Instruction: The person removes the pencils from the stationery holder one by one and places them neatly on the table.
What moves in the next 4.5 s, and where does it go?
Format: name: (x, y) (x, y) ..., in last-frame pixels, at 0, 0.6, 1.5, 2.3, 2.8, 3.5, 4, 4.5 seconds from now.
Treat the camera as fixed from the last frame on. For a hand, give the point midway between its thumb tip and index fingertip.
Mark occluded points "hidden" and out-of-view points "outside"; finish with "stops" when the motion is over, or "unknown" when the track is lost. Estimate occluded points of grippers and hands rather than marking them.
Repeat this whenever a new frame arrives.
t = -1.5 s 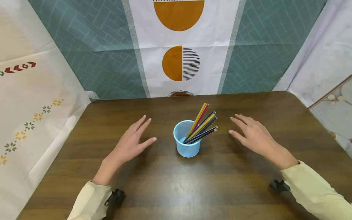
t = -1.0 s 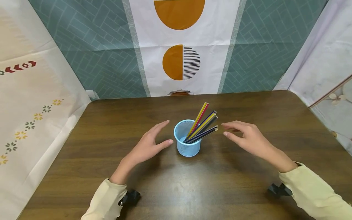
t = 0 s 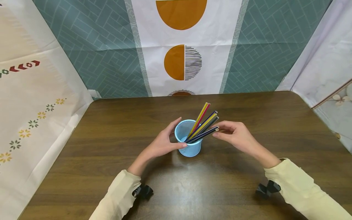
navy pencil with white stripes: (202, 135) (202, 135) (204, 135) (209, 126) (211, 118) (219, 103) (228, 90) (240, 90)
right hand: (211, 132) (209, 133) (209, 134) (217, 122) (220, 111) (226, 89) (235, 72) (246, 67)

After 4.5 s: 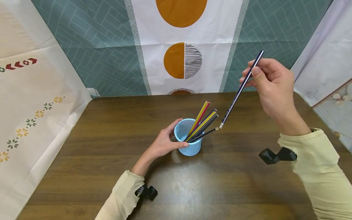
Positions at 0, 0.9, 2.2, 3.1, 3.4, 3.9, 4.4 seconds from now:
navy pencil with white stripes: (241, 89) (233, 107) (222, 129) (221, 134) stops
right hand: (248, 66) (231, 86) (218, 108) (217, 117) (217, 117) (218, 116) (220, 116)

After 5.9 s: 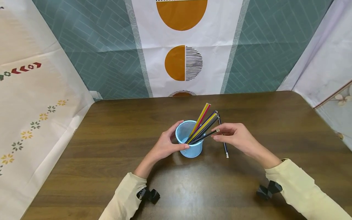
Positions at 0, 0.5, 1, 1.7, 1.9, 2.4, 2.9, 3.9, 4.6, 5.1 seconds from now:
purple striped pencil: hidden (203, 135) (204, 135) (206, 133) (206, 132) (209, 127) (212, 120) (217, 109) (233, 101) (235, 101)
right hand: (212, 136) (208, 135) (207, 136) (209, 131) (211, 128) (215, 122) (219, 112) (225, 98) (239, 87) (237, 89)

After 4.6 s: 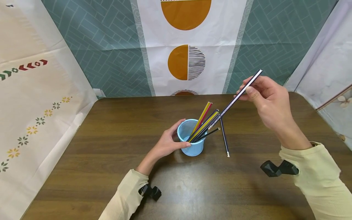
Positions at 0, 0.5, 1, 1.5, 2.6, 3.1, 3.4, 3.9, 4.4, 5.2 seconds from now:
purple striped pencil: (235, 100) (237, 100) (232, 110) (232, 116) (232, 128) (232, 131) (231, 133) (230, 134) stops
right hand: (242, 86) (240, 88) (232, 95) (229, 98) (227, 108) (227, 113) (226, 116) (226, 119) stops

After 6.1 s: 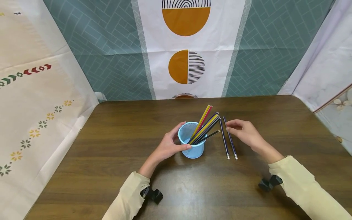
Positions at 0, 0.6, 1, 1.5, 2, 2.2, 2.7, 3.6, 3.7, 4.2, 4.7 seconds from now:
black pencil: (206, 138) (206, 138) (206, 138) (206, 138) (206, 138) (205, 138) (206, 137) (215, 128) (215, 127) (224, 117) (229, 114)
right hand: (225, 127) (217, 137) (212, 141) (206, 142) (201, 142) (201, 142) (202, 141) (212, 128) (212, 127) (222, 115) (227, 110)

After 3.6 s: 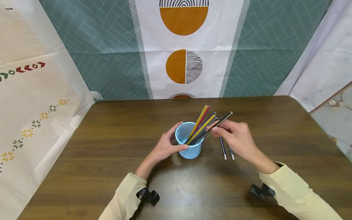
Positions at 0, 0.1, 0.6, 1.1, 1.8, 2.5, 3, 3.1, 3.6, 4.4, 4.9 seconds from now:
black pencil: (213, 128) (213, 127) (222, 117) (226, 115) (226, 119) (228, 125) (231, 129) (232, 129) (234, 134) stops
right hand: (210, 129) (210, 128) (220, 115) (225, 111) (224, 109) (225, 113) (228, 117) (228, 118) (230, 123) (229, 125) (229, 126)

